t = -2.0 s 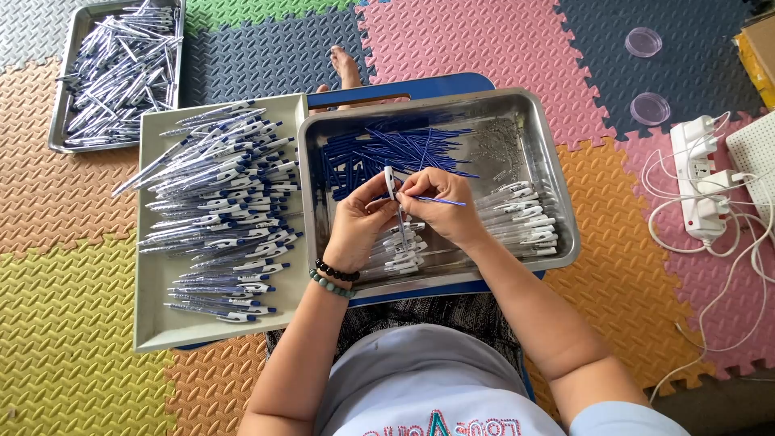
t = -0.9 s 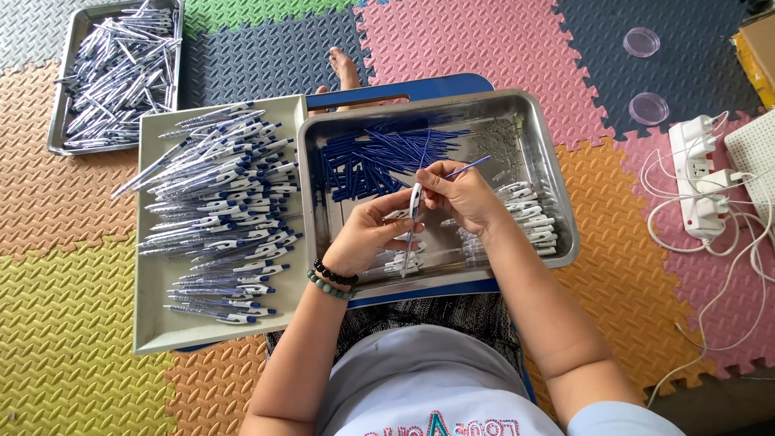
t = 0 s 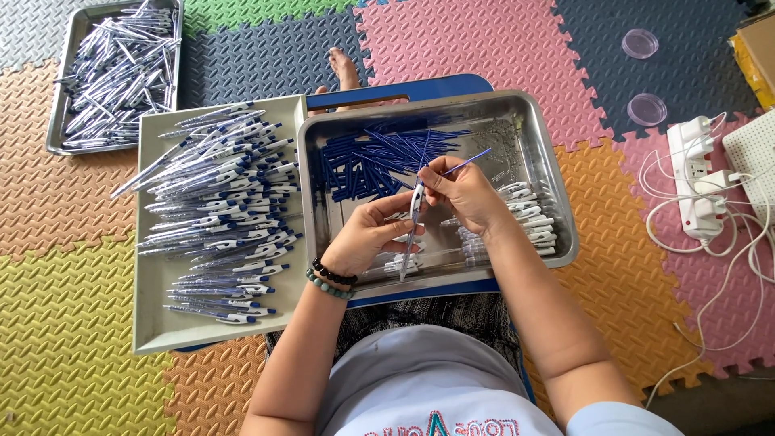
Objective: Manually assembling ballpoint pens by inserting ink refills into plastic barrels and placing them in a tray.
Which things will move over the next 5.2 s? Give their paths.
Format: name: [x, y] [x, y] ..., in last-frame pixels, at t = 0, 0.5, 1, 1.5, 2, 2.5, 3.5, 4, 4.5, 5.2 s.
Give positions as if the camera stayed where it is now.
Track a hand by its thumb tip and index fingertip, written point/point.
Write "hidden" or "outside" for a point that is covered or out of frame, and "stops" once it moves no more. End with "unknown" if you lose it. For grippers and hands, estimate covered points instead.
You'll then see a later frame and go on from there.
clear pen barrel with white clip: [412, 225] [412, 228] [401, 228] [404, 238] [390, 220] [381, 232] [378, 172] [394, 178] [369, 182] [368, 184]
thin blue ink refill: [461, 165] [463, 167] [464, 166] [461, 169] [452, 172] [440, 177] [504, 163] [480, 152] [440, 167] [455, 171]
thin blue ink refill: [411, 233] [410, 234] [400, 236] [428, 171] [428, 177] [416, 189] [478, 145] [445, 147] hidden hidden
left hand: [416, 225]/[419, 192] [416, 225]/[420, 193] [399, 215]/[399, 180] [407, 226]/[413, 199] [390, 206]/[397, 196] [397, 205]/[402, 196] [395, 182]/[397, 171] [401, 192]/[401, 168] [371, 181]/[362, 163] [365, 182]/[359, 178]
right hand: [420, 173]/[419, 174] [424, 169]/[416, 166] [430, 160]/[430, 151] [422, 168]/[422, 181] [421, 180]/[418, 181] [408, 190]/[405, 198] [472, 150]/[461, 158] [436, 169]/[444, 160] [425, 161]/[424, 176] [456, 160]/[449, 159]

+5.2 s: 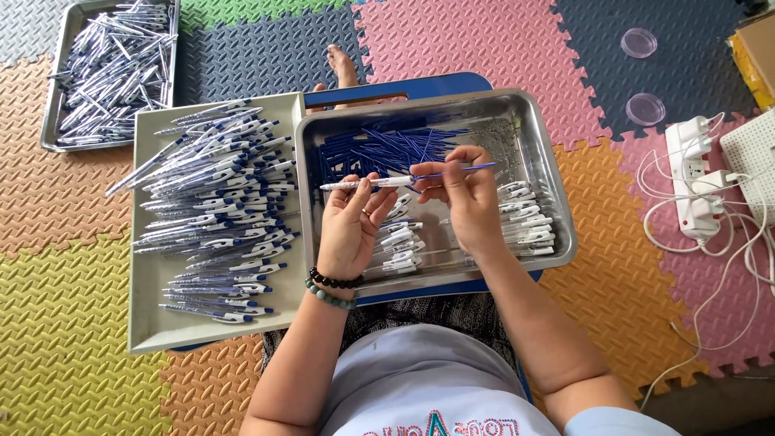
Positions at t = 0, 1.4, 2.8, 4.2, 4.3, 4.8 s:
clear pen barrel with white clip: [366, 184] [380, 191] [389, 191] stops
thin blue ink refill: [454, 172] [401, 192] stops
left hand: [363, 182]/[357, 178] [388, 197]/[375, 184] [380, 196]/[380, 186] [381, 200]/[379, 196] stops
right hand: [455, 161]/[448, 160] [437, 190]/[440, 192] [449, 179]/[449, 180] [447, 178]/[440, 186] [450, 177]/[441, 185] [448, 170]/[441, 181]

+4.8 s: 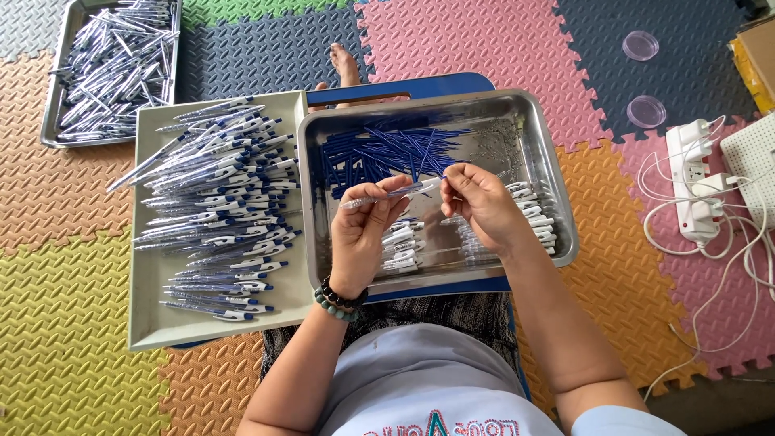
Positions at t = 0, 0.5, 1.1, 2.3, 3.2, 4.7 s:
clear pen barrel with white clip: [394, 194] [391, 197] [390, 205] [395, 197] [416, 190] [414, 171]
thin blue ink refill: [404, 190] [408, 191] [465, 175] [457, 170] [524, 162] hidden
left hand: [382, 198]/[381, 197] [385, 200]/[389, 198] [387, 202]/[402, 189] [393, 204]/[407, 179] [440, 193]/[439, 181] [411, 183]/[415, 167]
right hand: [450, 169]/[443, 180] [450, 169]/[445, 176] [517, 145]/[513, 147] [485, 168]/[489, 142] [520, 157]/[521, 157] [444, 175]/[443, 156]

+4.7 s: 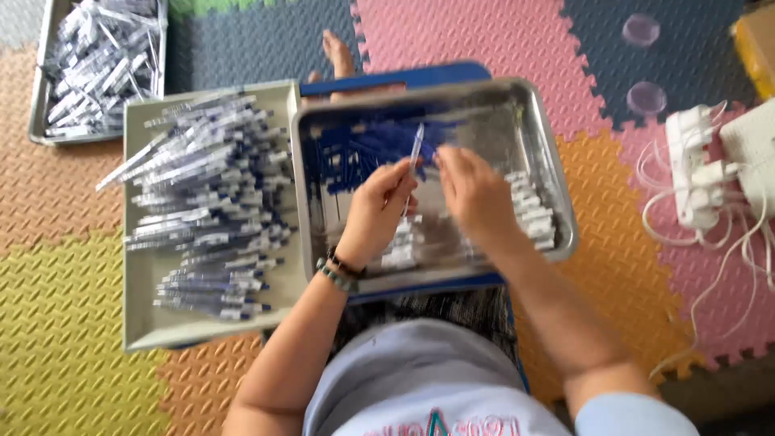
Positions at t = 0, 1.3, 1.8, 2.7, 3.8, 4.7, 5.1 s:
clear pen barrel with white clip: [412, 167] [571, 181] [413, 183] [421, 195] [368, 212] stops
left hand: [409, 179]/[413, 162] [308, 155]/[377, 138] [339, 163]/[389, 151] [392, 212]/[393, 194] [178, 254]/[179, 247] [276, 268]/[273, 257] [255, 228]/[254, 216]
right hand: [443, 170]/[442, 151] [522, 197]/[505, 192] [456, 201]/[460, 199] [443, 196]/[451, 177] [413, 209]/[413, 209] [408, 201]/[409, 192] [410, 195]/[416, 183]

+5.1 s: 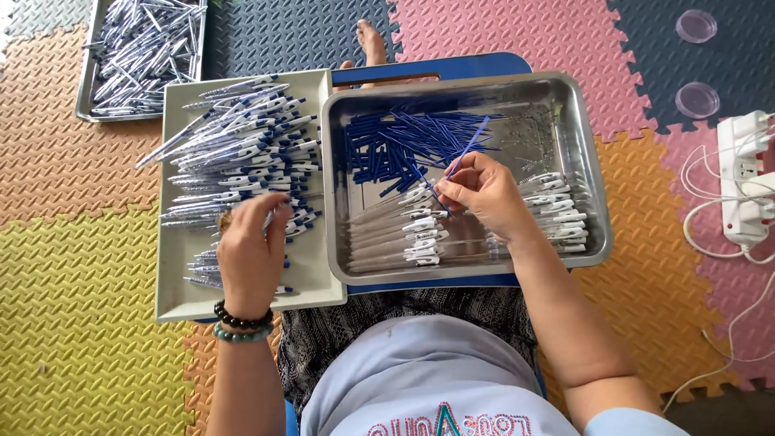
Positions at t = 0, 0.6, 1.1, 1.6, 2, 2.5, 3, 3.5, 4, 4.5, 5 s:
thin blue ink refill: [463, 156] [457, 160] [457, 156] [458, 164] [467, 162] [462, 171] [463, 180] [464, 158] [466, 168] [463, 176] [489, 158]
clear pen barrel with white clip: [266, 222] [358, 201] [343, 259] [396, 213] [389, 215] [397, 221] [400, 217] [418, 186] [418, 187] [418, 188] [411, 193]
blue pen plunger: hidden [369, 189] [386, 258] [405, 196] [396, 204] [410, 173] [410, 167] hidden hidden hidden hidden
thin blue ink refill: hidden hidden hidden hidden hidden [395, 231] [399, 227] [417, 201] [419, 202] [419, 203] [408, 208]
left hand: [283, 210]/[284, 197] [382, 208]/[372, 193] [376, 268]/[374, 262] [396, 211]/[410, 201] [404, 227]/[400, 214] [405, 203]/[406, 180] [400, 198]/[410, 175] [416, 172]/[424, 145] [412, 171]/[420, 146] [413, 173]/[419, 147] [411, 176]/[420, 154]
right hand: [439, 186]/[446, 174] [436, 188]/[438, 181] [438, 186]/[441, 180] [434, 181]/[437, 175] [436, 184]/[443, 179] [428, 187]/[436, 180] [421, 193]/[433, 185] [427, 173]/[439, 166] [428, 170]/[442, 168] [425, 173]/[439, 172] [451, 159]/[455, 157]

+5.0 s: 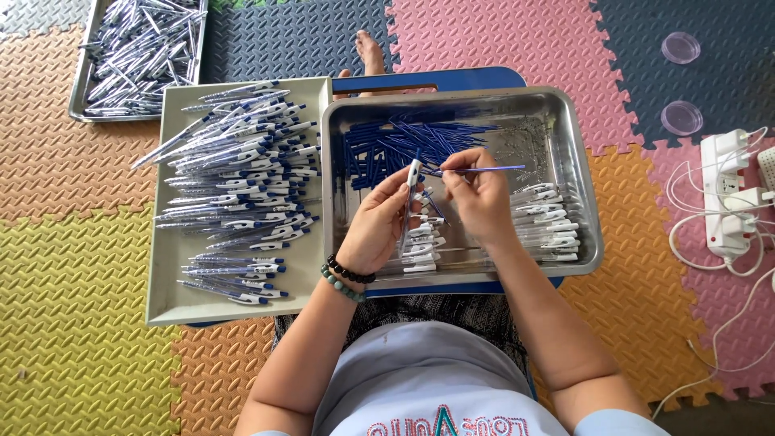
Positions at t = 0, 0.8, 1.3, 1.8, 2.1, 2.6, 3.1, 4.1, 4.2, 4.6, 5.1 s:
thin blue ink refill: [483, 170] [480, 171] [489, 171] [489, 179] [495, 177] [552, 148] [498, 160] [518, 148] [487, 149] hidden hidden
clear pen barrel with white clip: [407, 203] [413, 216] [413, 221] [414, 220] [412, 223] [398, 227] [405, 227] [408, 223] [407, 227] [393, 233] [389, 221]
blue pen plunger: hidden [439, 178] [445, 174] [443, 178] [446, 173] [520, 166] [435, 189] hidden hidden hidden hidden
thin blue ink refill: [404, 218] [408, 225] [408, 230] [409, 230] [407, 231] [395, 234] [402, 233] [463, 182] [458, 184] hidden hidden
left hand: [407, 186]/[416, 165] [419, 201]/[431, 187] [420, 206]/[431, 189] [420, 205]/[431, 190] [420, 207]/[431, 191] [408, 206]/[416, 180] [417, 208]/[431, 186] [407, 225]/[420, 201] [405, 225]/[421, 201] [404, 210]/[421, 206] [394, 217]/[411, 209]
right hand: [447, 170]/[451, 168] [439, 171]/[432, 172] [455, 165]/[443, 160] [443, 171]/[437, 164] [449, 168]/[446, 149] [523, 142]/[526, 140] [463, 152]/[464, 150] [479, 147]/[483, 136] [456, 162]/[466, 139] [423, 184]/[412, 197] [440, 196]/[432, 189]

